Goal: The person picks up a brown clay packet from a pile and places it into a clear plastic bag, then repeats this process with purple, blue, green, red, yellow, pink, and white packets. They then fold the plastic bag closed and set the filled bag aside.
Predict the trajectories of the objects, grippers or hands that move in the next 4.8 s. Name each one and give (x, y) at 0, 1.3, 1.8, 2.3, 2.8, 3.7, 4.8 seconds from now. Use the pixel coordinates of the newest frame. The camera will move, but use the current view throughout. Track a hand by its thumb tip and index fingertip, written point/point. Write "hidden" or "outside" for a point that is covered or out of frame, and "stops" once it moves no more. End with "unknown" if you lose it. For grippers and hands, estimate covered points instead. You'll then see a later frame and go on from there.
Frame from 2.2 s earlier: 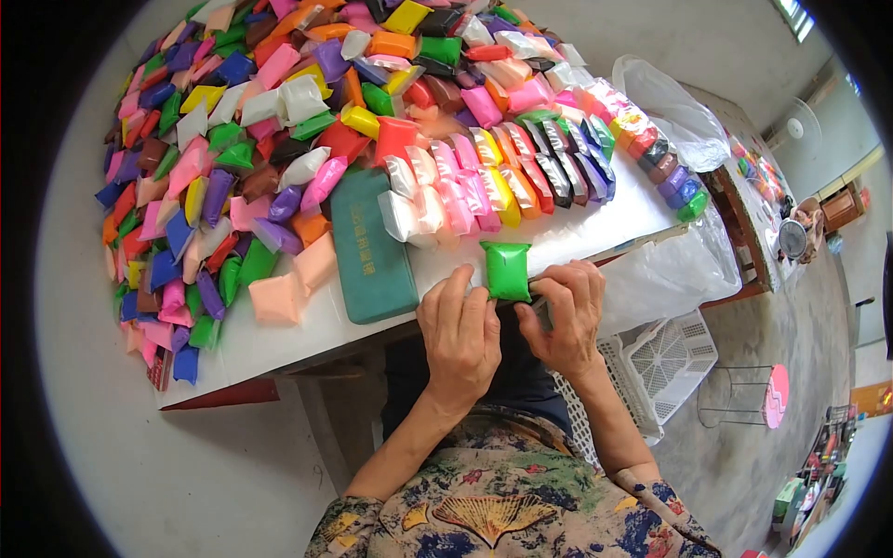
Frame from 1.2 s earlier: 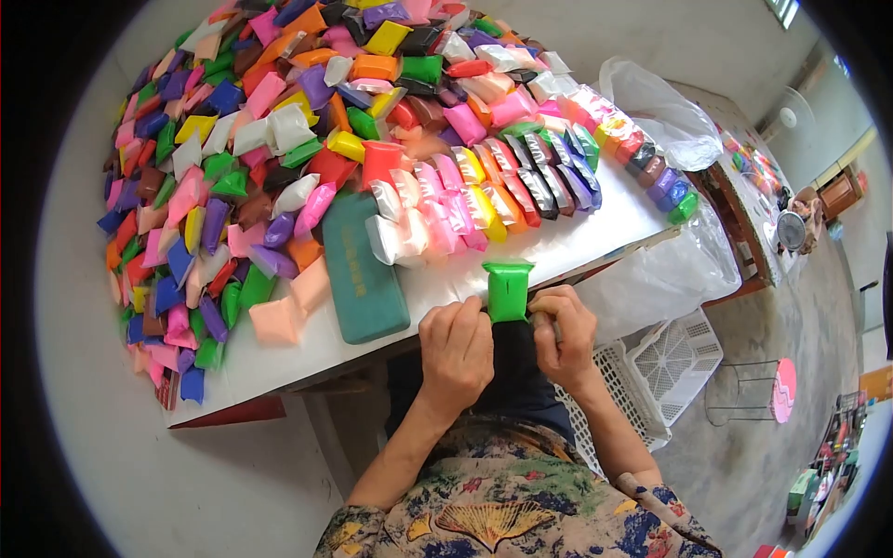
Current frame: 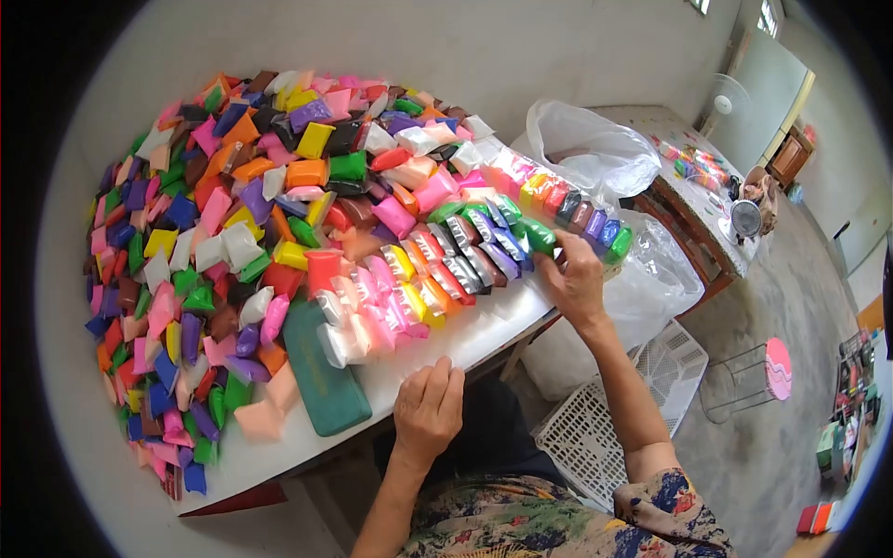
left hand: (454, 384)/(456, 367) (450, 388)/(454, 370) (448, 410)/(458, 387) (442, 447)/(452, 430) outside/(223, 534) unknown
right hand: (541, 256)/(550, 234) (559, 264)/(558, 242) (564, 266)/(560, 246) (560, 287)/(564, 260) (527, 370)/(523, 342) (499, 406)/(487, 391) (672, 300)/(675, 283)

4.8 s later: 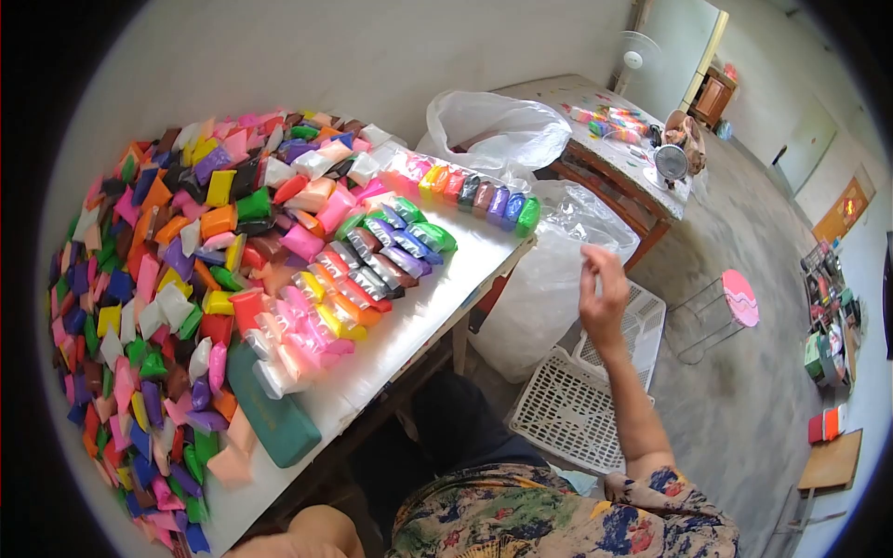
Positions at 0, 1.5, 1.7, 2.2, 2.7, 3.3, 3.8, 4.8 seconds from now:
clear plastic bag: hidden (553, 202) (556, 204) (579, 191) (597, 179) (631, 229) (647, 250) (568, 310)
right hand: (594, 258)/(592, 240) (528, 217)/(539, 225) (541, 218)/(543, 221) (609, 178)/(606, 183) (649, 169)/(641, 174) (688, 307)/(684, 306) (735, 332)/(725, 326) (619, 430)/(621, 446)

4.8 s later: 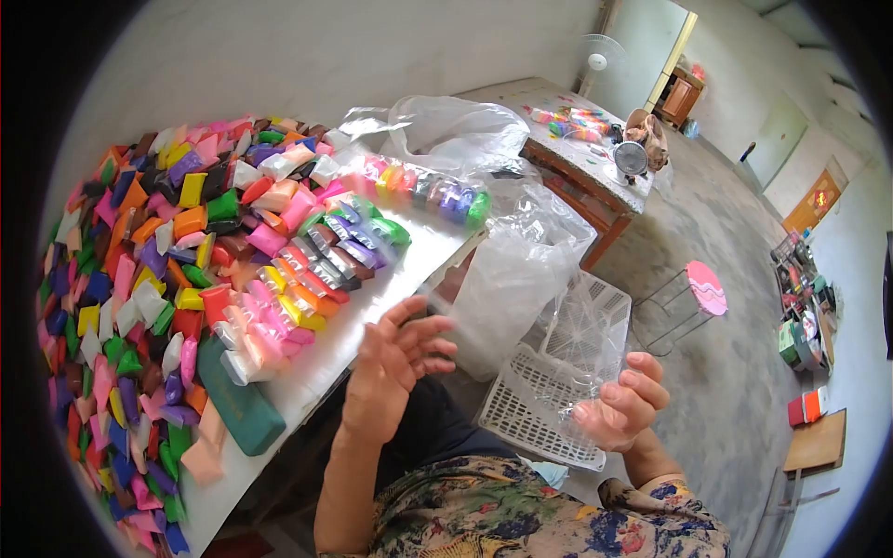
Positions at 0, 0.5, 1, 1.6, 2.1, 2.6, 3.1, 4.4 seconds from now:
clear plastic bag: (509, 286) (462, 358) (437, 372) (385, 366) (379, 358) (382, 365) (375, 366) (359, 356)
left hand: (359, 319)/(425, 298) (257, 328)/(329, 300) (317, 405)/(325, 396) (302, 428)/(310, 420) (325, 432)/(328, 430) (369, 460)/(362, 445) (354, 418)/(332, 382) (366, 380)/(302, 366)
right hand: (570, 402)/(572, 417) (580, 389)/(580, 398) (560, 360)/(553, 369) (410, 428)/(382, 413) (357, 395)/(332, 371) (341, 395)/(318, 370) (351, 390)/(331, 368) (392, 317)/(404, 278)

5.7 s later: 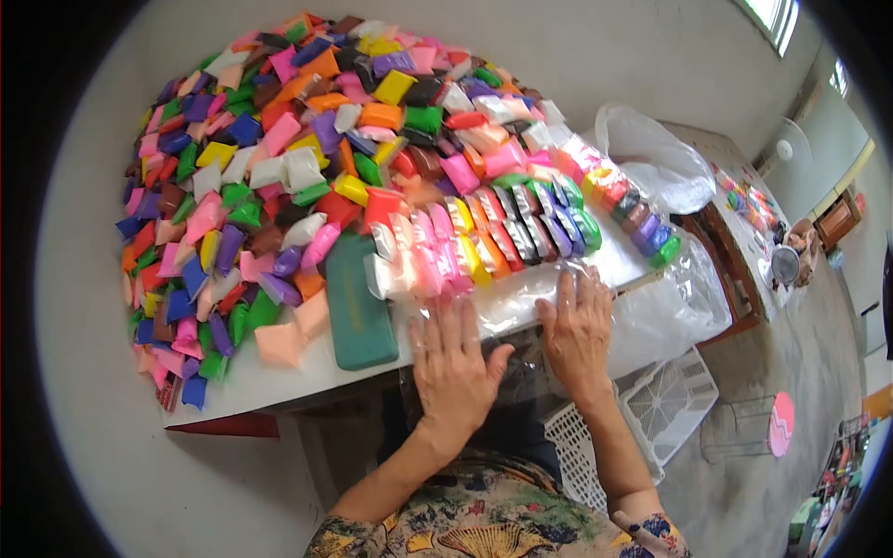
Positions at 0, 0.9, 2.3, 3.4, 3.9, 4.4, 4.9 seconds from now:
green clay packet: (587, 229) (587, 229) (587, 229) (669, 249) (600, 295) (601, 284) (598, 274)
blue clay packet: (571, 233) (571, 233) (571, 233) (651, 257) (586, 307) (584, 293) (584, 284)
clear plastic bag: (505, 318) (504, 326) (486, 322) (477, 321) (482, 319) (486, 310) (489, 313)
left hand: (507, 348)/(464, 304) (540, 336)/(547, 289) (550, 326)/(556, 286) (553, 321)/(572, 271) (550, 321)/(564, 269) (552, 323)/(560, 271) (559, 333)/(564, 293)
right hand: (539, 304)/(569, 273) (557, 306)/(571, 272) (580, 247)/(607, 220) (652, 265)/(667, 243) (593, 319)/(614, 289) (588, 301)/(615, 282) (583, 296)/(610, 280)

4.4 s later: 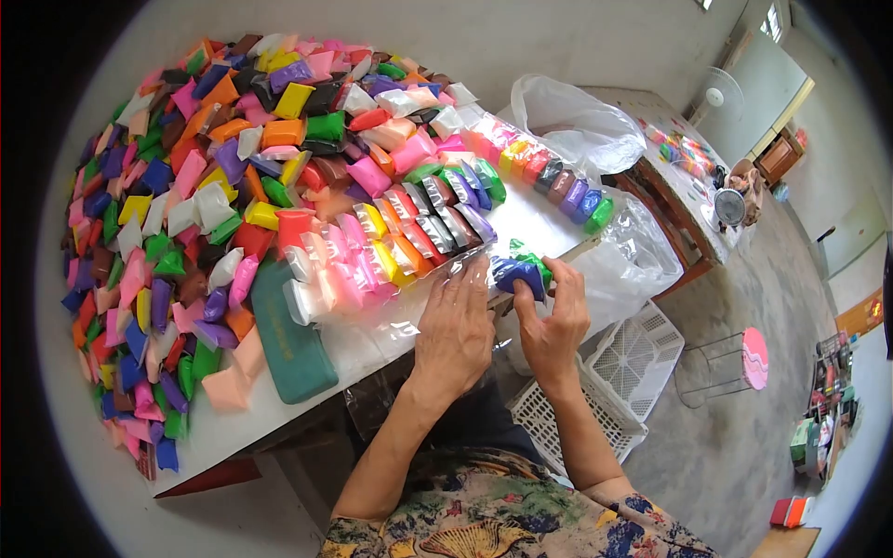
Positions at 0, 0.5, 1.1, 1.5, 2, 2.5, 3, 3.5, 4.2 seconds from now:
green clay packet: (532, 264) (526, 253) (534, 245) (528, 240) (529, 233) hidden hidden hidden (526, 239)
blue clay packet: (515, 276) (514, 267) (519, 254) (515, 250) (516, 246) hidden hidden hidden (508, 243)
brown and purple clay packets: (467, 226) (467, 226) (467, 226) (467, 226) (467, 226) (467, 226) (470, 219) (468, 217) (537, 299)
left hand: (487, 314)/(484, 259) (496, 322)/(492, 280) (508, 309)/(500, 271) (511, 303)/(498, 263) (513, 303)/(506, 259) (512, 312)/(507, 265) (511, 311)/(507, 267) (509, 311)/(507, 268) (497, 309)/(503, 264)
right hand: (521, 283)/(545, 259) (515, 279)/(540, 258) (521, 277)/(544, 252) (520, 269)/(543, 248) (527, 263)/(544, 248) (475, 220)/(503, 199) (466, 228)/(490, 215) (471, 226)/(491, 214) (541, 310)/(549, 292)

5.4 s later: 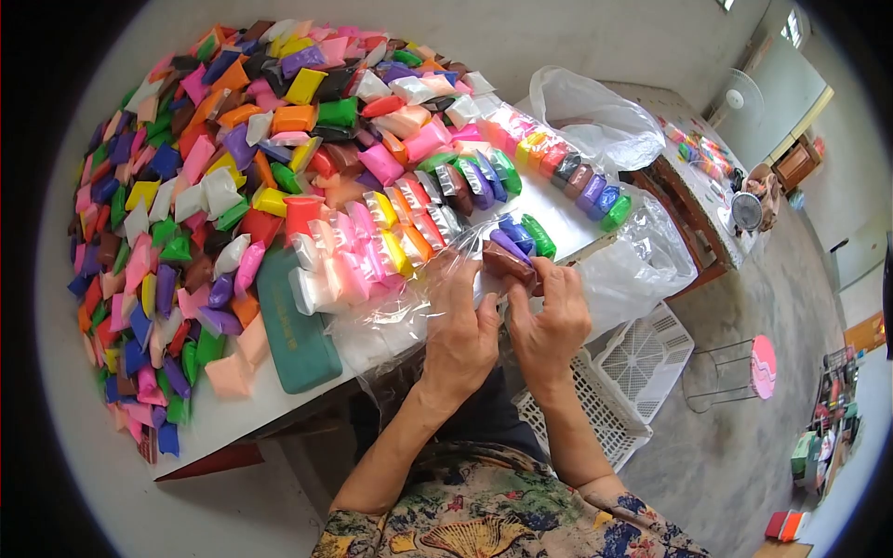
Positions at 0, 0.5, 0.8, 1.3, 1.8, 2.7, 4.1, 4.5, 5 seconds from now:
clear plastic bag: (421, 310) (421, 306) (420, 308) (416, 312) (411, 322) (412, 329) (412, 319) (404, 315) (408, 309)
brown and purple clay packets: (509, 259) (500, 242) (503, 240) (505, 236) hidden hidden (503, 243) stops
red and black clay packets: (437, 227) (437, 227) (437, 227) (437, 227) (437, 227) (439, 228) (513, 283) (485, 277) (477, 260)
left hand: (484, 298)/(474, 259) (498, 299)/(489, 253) (501, 301)/(490, 248) (509, 296)/(493, 239) (520, 299)/(496, 250) (520, 304)/(502, 267) (478, 316)/(477, 259) (469, 315)/(462, 281) (469, 306)/(456, 264)
right hand: (516, 280)/(534, 262) (511, 277)/(525, 273) (516, 269)/(527, 249) (519, 247)/(525, 228) (441, 214)/(471, 203) (446, 238)/(472, 231) (513, 302)/(535, 273) (492, 301)/(516, 267) (495, 284)/(511, 261)

